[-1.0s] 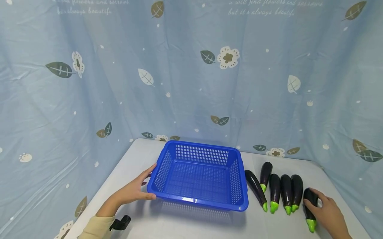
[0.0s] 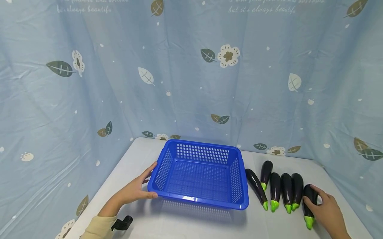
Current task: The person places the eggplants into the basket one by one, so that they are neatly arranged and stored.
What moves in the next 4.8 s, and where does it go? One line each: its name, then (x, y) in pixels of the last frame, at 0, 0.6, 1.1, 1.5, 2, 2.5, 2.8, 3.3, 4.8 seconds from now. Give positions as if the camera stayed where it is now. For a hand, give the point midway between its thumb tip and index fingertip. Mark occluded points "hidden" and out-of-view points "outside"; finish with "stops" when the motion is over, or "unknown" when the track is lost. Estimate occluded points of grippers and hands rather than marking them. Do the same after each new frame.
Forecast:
dark purple eggplant with green stem: (309, 205) (308, 202) (304, 198) (297, 194) (289, 191) (283, 190) (277, 187) (270, 184) (253, 174)
right hand: (311, 196) (311, 190) (305, 185) (298, 182) (290, 180) (283, 178) (276, 177) (268, 173) (250, 163)

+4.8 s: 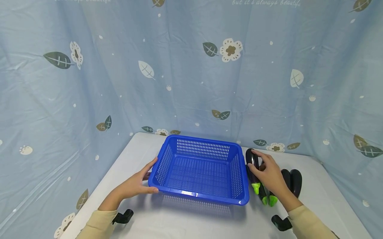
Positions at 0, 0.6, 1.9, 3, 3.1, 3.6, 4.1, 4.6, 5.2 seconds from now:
dark purple eggplant with green stem: (253, 170) (248, 166) (229, 157) (216, 155) (215, 155) (206, 156) (200, 158) (195, 158) (191, 161)
right hand: (251, 159) (246, 155) (226, 146) (212, 145) (210, 145) (201, 147) (195, 148) (189, 149) (185, 152)

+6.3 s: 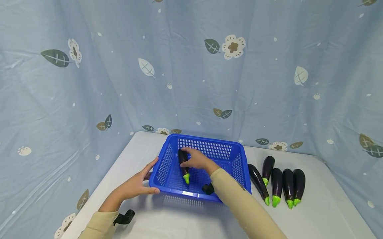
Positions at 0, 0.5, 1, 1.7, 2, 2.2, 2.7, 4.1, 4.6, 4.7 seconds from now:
right hand: (179, 159) (176, 160) (177, 161) (178, 162) (181, 163) (182, 162) (188, 159) (210, 150) (218, 149) (220, 149)

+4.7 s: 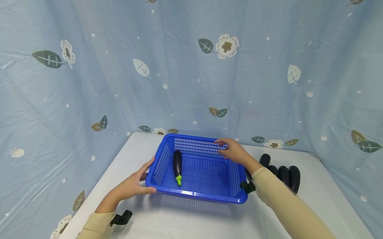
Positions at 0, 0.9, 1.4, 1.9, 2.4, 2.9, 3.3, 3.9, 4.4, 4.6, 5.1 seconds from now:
right hand: (216, 148) (229, 147) (236, 147) (242, 150) (250, 154) (256, 158) (265, 160) (279, 164) (285, 167) (289, 168) (298, 172)

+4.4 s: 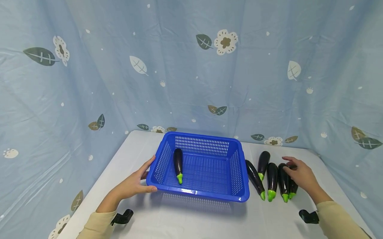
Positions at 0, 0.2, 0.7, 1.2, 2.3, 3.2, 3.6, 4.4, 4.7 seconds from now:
dark purple eggplant with green stem: (293, 181) (293, 181) (293, 181) (293, 181) (293, 180) (296, 181) (296, 178) (292, 173) (290, 173)
right hand: (285, 164) (288, 165) (298, 169) (297, 171) (295, 172) (299, 172) (299, 170) (295, 165) (293, 165)

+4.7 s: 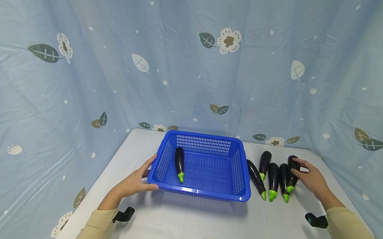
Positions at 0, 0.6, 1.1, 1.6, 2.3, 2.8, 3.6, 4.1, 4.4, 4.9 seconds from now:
dark purple eggplant with green stem: (293, 173) (288, 172) (283, 171) (278, 171) (274, 170) (271, 169) (265, 167) (261, 164) (260, 162) (255, 159)
right hand: (295, 165) (290, 164) (285, 162) (280, 162) (275, 162) (271, 161) (265, 158) (261, 156) (260, 153) (256, 149)

